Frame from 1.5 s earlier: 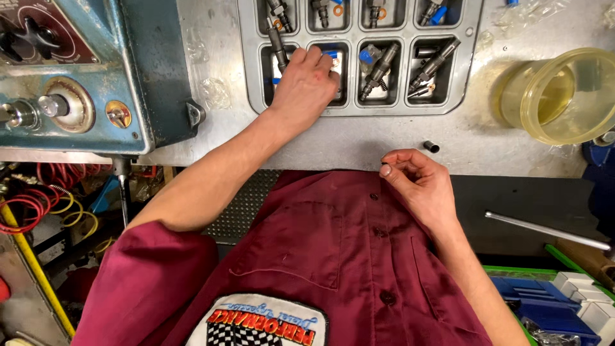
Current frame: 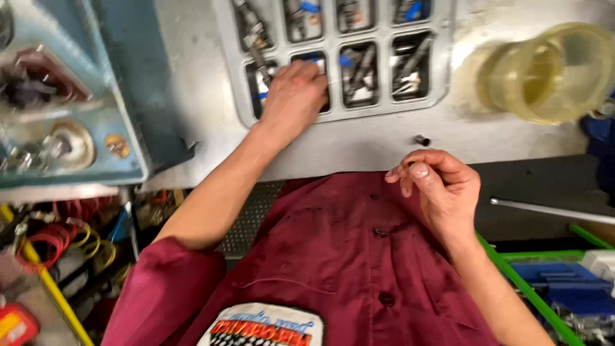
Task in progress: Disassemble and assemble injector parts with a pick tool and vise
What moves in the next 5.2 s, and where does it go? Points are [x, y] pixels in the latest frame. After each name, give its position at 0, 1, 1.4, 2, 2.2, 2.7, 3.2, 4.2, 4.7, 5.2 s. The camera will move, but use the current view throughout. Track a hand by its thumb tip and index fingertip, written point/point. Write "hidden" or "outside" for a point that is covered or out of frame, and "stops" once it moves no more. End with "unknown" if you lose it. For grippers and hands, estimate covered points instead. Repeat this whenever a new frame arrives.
left hand: [318, 96]/[312, 91] [346, 97]/[347, 89] [418, 121]/[414, 117] [476, 138]/[472, 132] [506, 154]/[491, 144] [505, 171]/[497, 165] [547, 167]/[535, 161] [567, 169]/[558, 164] [567, 169]/[558, 164] [562, 168]/[554, 163]
right hand: [410, 166]/[404, 163] outside outside outside outside outside outside outside outside outside

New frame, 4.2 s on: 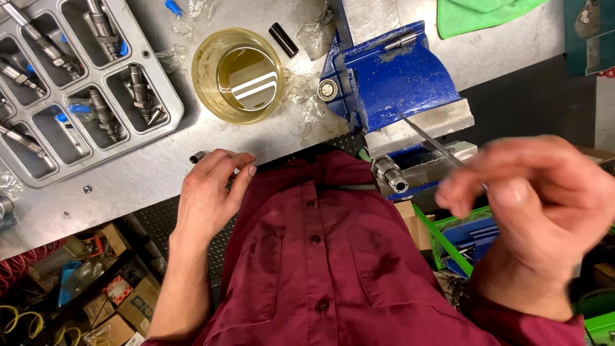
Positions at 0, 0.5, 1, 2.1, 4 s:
thin metal pick tool: [450, 157] [468, 212] hidden [432, 214] [478, 43]
left hand: [251, 166]/[252, 162] [252, 166]/[255, 161] [251, 166]/[254, 161] [251, 168]/[253, 163] [179, 173]/[172, 157]
right hand: [501, 184]/[482, 164] [526, 258]/[517, 264] [509, 277]/[511, 296] [437, 237]/[437, 222] [435, 57]/[441, 42]

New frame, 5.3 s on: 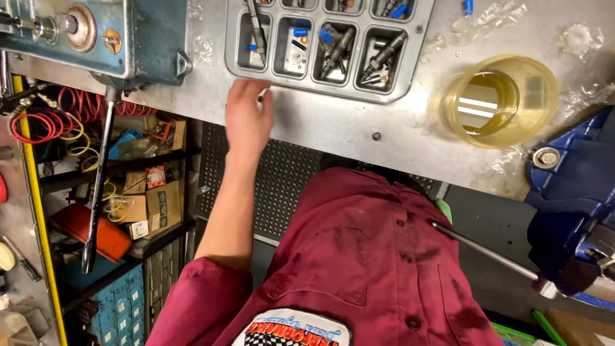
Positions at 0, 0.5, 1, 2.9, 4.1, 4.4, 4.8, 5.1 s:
silver injector nozzle: hidden hidden outside [506, 255] outside outside outside outside
thin metal pick tool: hidden hidden hidden [452, 236] outside outside outside outside
small dark coil spring: [299, 44] [423, 116] outside hidden hidden hidden hidden hidden
left hand: [267, 89]/[269, 87] [301, 39]/[298, 37] outside [269, 51]/[261, 56] [593, 269]/[608, 265] outside outside outside

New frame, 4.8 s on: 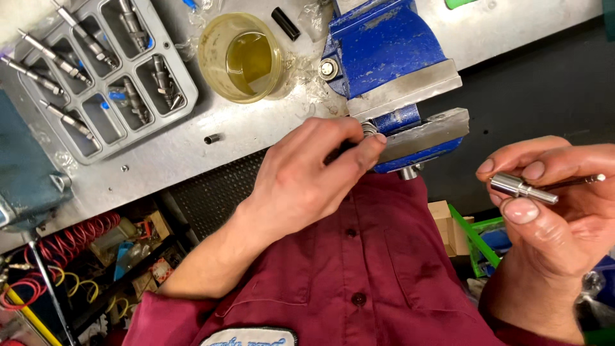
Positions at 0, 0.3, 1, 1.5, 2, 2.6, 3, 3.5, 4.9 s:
silver injector nozzle: [521, 188] [521, 180] [434, 132] [450, 129] [338, 147] [227, 164] [200, 182] [407, 261] [445, 163]
thin metal pick tool: [572, 183] [574, 172] [461, 126] hidden hidden hidden hidden hidden [496, 161]
small round metal spacer disc: [125, 168] [125, 168] [125, 168] [125, 168] [125, 168] [113, 168] [95, 176] [205, 162] [378, 135]
left hand: [377, 150]/[360, 142] [355, 147]/[379, 137] [350, 167]/[352, 144] [325, 178]/[336, 160] [160, 182]/[165, 172] [108, 174]/[109, 167] [77, 181]/[88, 171] [187, 165]/[199, 155] [373, 139]/[381, 124]
right hand: [514, 204]/[545, 174] [512, 195]/[544, 163] [437, 142]/[436, 122] [451, 145]/[445, 118] [456, 149]/[468, 164] [231, 183]/[225, 153] [197, 205]/[205, 170] [391, 273]/[425, 254] [435, 175]/[465, 154]

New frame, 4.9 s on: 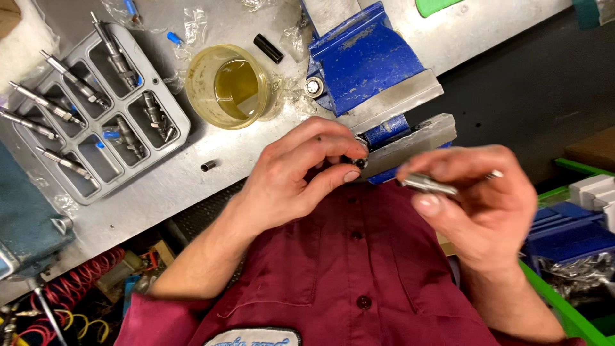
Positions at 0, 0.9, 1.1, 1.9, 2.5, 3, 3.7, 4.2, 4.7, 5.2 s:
silver injector nozzle: [428, 185] [398, 142] [402, 140] [385, 156] [371, 157] [364, 159] [375, 159] [379, 159] [389, 153] [410, 137]
thin metal pick tool: [476, 180] [409, 160] [408, 159] [433, 164] [416, 166] [395, 170] [412, 169] [419, 171] [425, 160] [426, 142]
small round metal spacer disc: [360, 163] [356, 164] [353, 164] [351, 165] [347, 161] hidden hidden hidden [356, 160] [354, 159]
left hand: [355, 169]/[362, 154] [344, 172]/[342, 153] [343, 172]/[339, 155] [340, 175]/[340, 158] [335, 169]/[339, 153] [342, 165]/[342, 149] [350, 164]/[344, 152] [350, 166]/[344, 152] [350, 167]/[338, 154] [345, 166]/[334, 157]
right hand: [420, 197]/[446, 174] [411, 144]/[398, 133] [417, 142]/[396, 130] [382, 164]/[404, 145] [368, 163]/[384, 150] [367, 160]/[370, 154] [376, 162]/[384, 152] [373, 162]/[392, 152] [380, 165]/[407, 143] [416, 145]/[413, 127]

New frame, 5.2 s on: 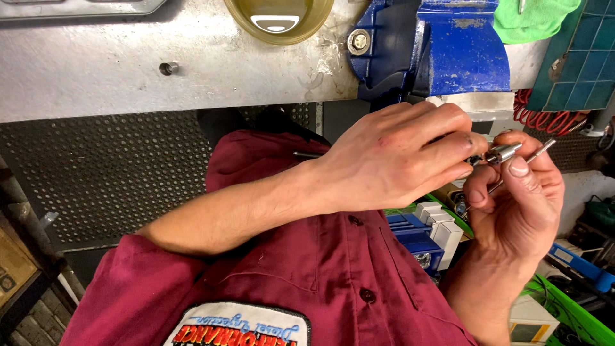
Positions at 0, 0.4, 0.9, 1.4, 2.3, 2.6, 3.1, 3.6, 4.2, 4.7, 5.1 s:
silver injector nozzle: [503, 154] [506, 158] [497, 164] [494, 167] [483, 167] [479, 172] hidden hidden hidden hidden hidden
thin metal pick tool: [522, 165] [544, 166] [548, 196] [541, 187] [518, 180] hidden hidden hidden hidden hidden hidden
dark metal nozzle retaining nut: [169, 68] [169, 68] [169, 68] [169, 68] [169, 68] [169, 68] [169, 68] [234, 97] [530, 201] [520, 180] [513, 163]
left hand: [467, 163]/[467, 149] [470, 163]/[468, 150] [467, 154]/[463, 150] [458, 151]/[452, 153] [467, 180]/[461, 150] [456, 169]/[452, 162] [227, 103]/[227, 94] [229, 109]/[232, 88] [582, 209]/outside [577, 206]/outside [532, 175]/outside
right hand: [514, 165]/[505, 144] [514, 170]/[515, 151] [502, 166]/[517, 157] [491, 171]/[511, 166] [476, 166]/[488, 156] [468, 180]/[481, 154] unknown

